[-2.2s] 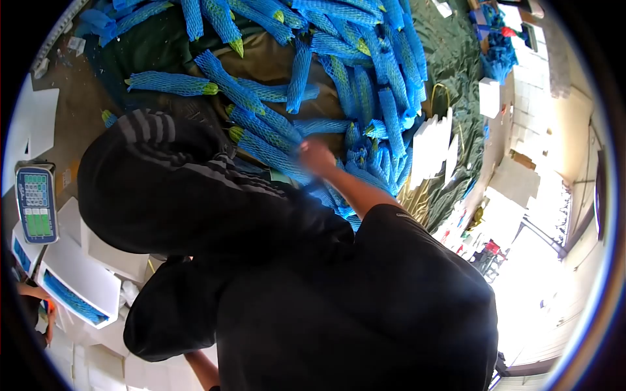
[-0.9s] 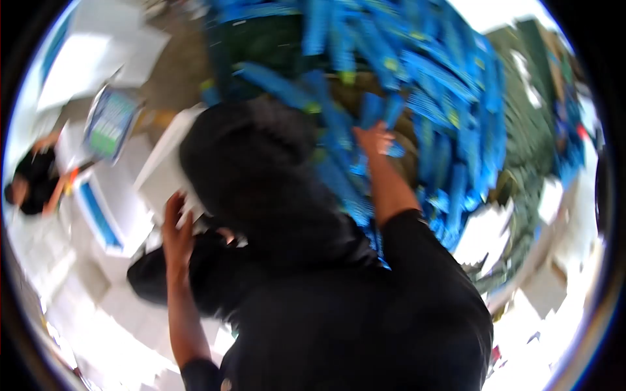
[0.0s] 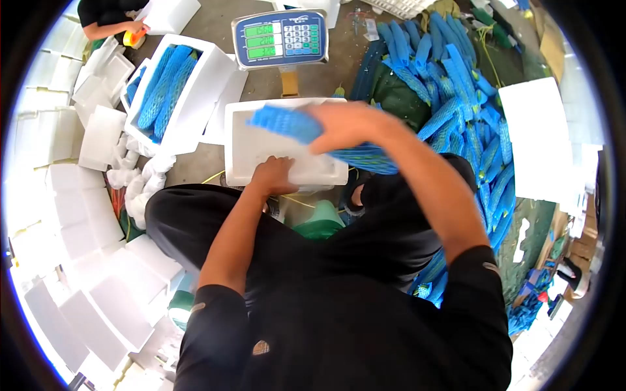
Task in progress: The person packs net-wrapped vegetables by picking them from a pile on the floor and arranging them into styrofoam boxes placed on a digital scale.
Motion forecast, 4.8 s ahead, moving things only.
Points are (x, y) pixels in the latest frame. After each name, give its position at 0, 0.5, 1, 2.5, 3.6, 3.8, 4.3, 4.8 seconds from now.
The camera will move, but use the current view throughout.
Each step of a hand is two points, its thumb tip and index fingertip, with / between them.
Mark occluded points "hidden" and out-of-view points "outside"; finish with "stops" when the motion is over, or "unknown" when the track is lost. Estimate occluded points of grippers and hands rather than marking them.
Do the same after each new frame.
pair of gourds in blue netting: (323, 137) (289, 134) (287, 135) hidden hidden hidden hidden hidden
pair of gourds in blue netting: hidden hidden hidden (460, 223) (289, 122) (288, 124) (285, 143) (305, 145)
left hand: (292, 187)/(292, 161) (290, 187)/(289, 170) (299, 187)/(293, 165) (288, 182)/(291, 165) (290, 192)/(287, 145) (282, 190)/(289, 157) (284, 189)/(285, 168) (289, 193)/(302, 152)
right hand: (315, 150)/(302, 116) (293, 160)/(293, 150) (451, 166)/(456, 166) (452, 229)/(451, 221) (302, 138)/(302, 123) (307, 144)/(305, 128) (286, 160)/(283, 143) (297, 144)/(299, 110)

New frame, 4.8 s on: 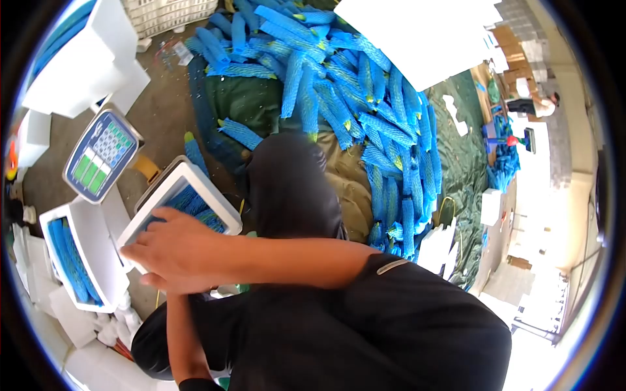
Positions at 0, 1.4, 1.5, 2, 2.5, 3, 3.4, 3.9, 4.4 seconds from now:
gourd in blue netting: (309, 109) (320, 106) (322, 113) (168, 125) (161, 227) (164, 222) (178, 217) hidden hidden
left hand: (208, 266)/(190, 228) (212, 258)/(186, 221) (211, 256)/(186, 220) (205, 259)/(185, 227) (203, 260)/(184, 232) (206, 258)/(186, 234) (192, 232)/(167, 214) (187, 234)/(165, 213) unknown
right hand: (151, 282)/(132, 253) (314, 119)/(340, 111) (315, 123)/(342, 116) (214, 151)/(186, 104) (173, 226)/(157, 219) (177, 235)/(169, 205) (272, 116)/(273, 86) (330, 136)/(345, 129) (334, 138)/(346, 129)

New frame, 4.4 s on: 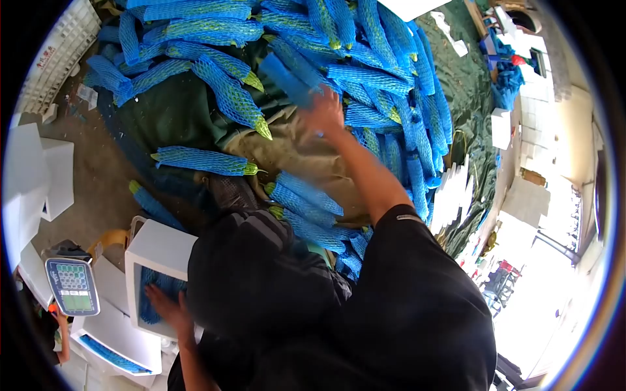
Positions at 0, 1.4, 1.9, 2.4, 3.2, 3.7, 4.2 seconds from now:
pair of gourds in blue netting: (291, 82) (99, 331) (179, 319) (158, 314) (166, 313) (166, 305) (169, 295)
right hand: (301, 113)/(314, 93) (147, 361)/(96, 338) (195, 317)/(172, 315) (163, 304)/(143, 305) (189, 317)/(172, 304) (191, 323)/(181, 306) (199, 314)/(185, 299)

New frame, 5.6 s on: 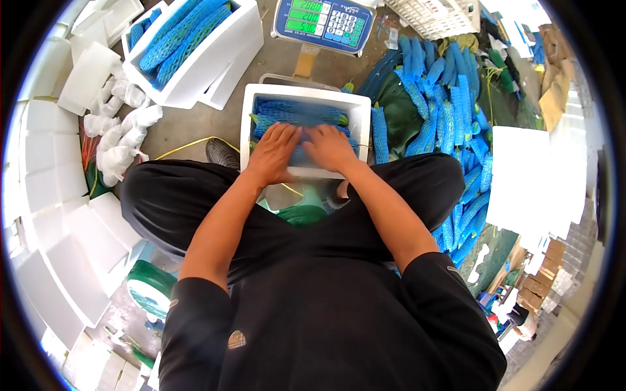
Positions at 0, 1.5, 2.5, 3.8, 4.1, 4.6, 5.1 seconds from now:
gourd in blue netting: hidden hidden hidden (422, 215) (421, 201) (421, 201) hidden
pair of gourds in blue netting: hidden hidden (457, 226) (457, 226) (448, 222) (400, 205) (425, 191)
left hand: (296, 173)/(300, 130) (359, 150)/(359, 137) (345, 131)/(338, 129) (312, 149)/(312, 138) (318, 147)/(318, 136) (336, 139)/(337, 130) (340, 160)/(345, 147)
right hand: (306, 146)/(308, 131) (384, 144)/(384, 135) (359, 232)/(357, 234) (406, 207)/(417, 204) (439, 228)/(447, 221) (381, 209)/(392, 203) (371, 208)/(379, 199)

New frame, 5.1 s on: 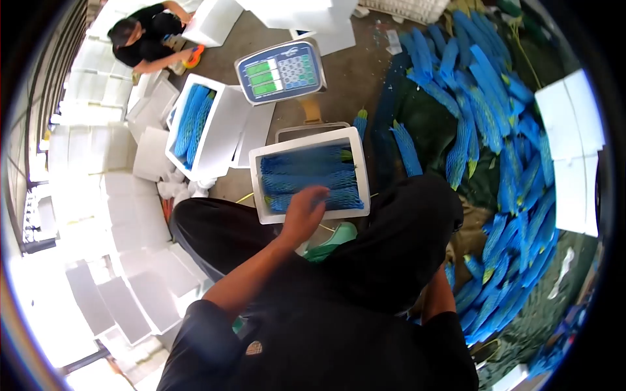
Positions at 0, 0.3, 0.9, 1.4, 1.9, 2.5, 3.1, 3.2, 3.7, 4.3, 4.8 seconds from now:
pair of gourds in blue netting: (454, 210) (467, 193) (501, 137) (265, 191) (260, 193) (273, 188) (294, 171) (288, 172) (292, 172) (303, 171) (303, 171)
left hand: (323, 204)/(325, 189) (307, 212)/(310, 201) (313, 208)/(318, 197) (257, 188)/(273, 185) (255, 196)/(259, 195) (263, 191)/(267, 185) (269, 191)/(265, 184) (267, 190)/(262, 182) (263, 177)/(246, 164) (280, 182)/(266, 163) (286, 184)/(268, 162)
right hand: (414, 237)/(426, 225) (414, 241)/(423, 232) (503, 166)/(504, 141) (286, 190)/(288, 172) (292, 181)/(274, 166) (266, 180)/(271, 163) (291, 184)/(284, 161) (287, 186)/(278, 164) (293, 187)/(293, 165) (300, 177)/(301, 162) (315, 178)/(317, 161)

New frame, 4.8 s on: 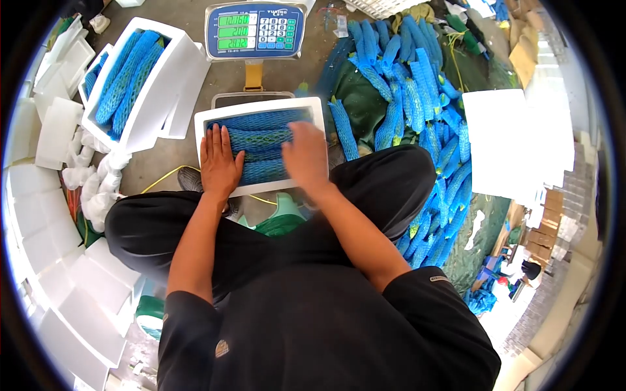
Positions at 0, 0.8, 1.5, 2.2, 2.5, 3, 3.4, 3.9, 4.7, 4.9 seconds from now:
white foam box: (261, 146) (261, 146) (261, 146) (261, 146) (261, 146) (261, 146) (261, 146) (268, 155) (205, 136) (142, 124)
stacked foam boxes of netted gourds: (139, 83) (139, 83) (139, 83) (139, 83) (142, 82) (133, 76) (155, 13) outside stops
left hand: (241, 152)/(224, 127) (271, 169)/(267, 148) (247, 155)/(239, 136) (63, 151)/(69, 145) (116, 150)/(133, 148) (136, 132)/(147, 123) (137, 63)/(155, 58) (167, 26)/(173, 34) (144, 170)/(147, 161) (101, 171)/(103, 167)
right hand: (287, 144)/(294, 126) (310, 148)/(308, 141) (310, 151)/(308, 134) (223, 123)/(225, 111) (158, 105)/(164, 106) (149, 105)/(157, 106) (210, 117)/(210, 107) (303, 141)/(324, 112) (240, 132)/(254, 124) (157, 94)/(173, 86)

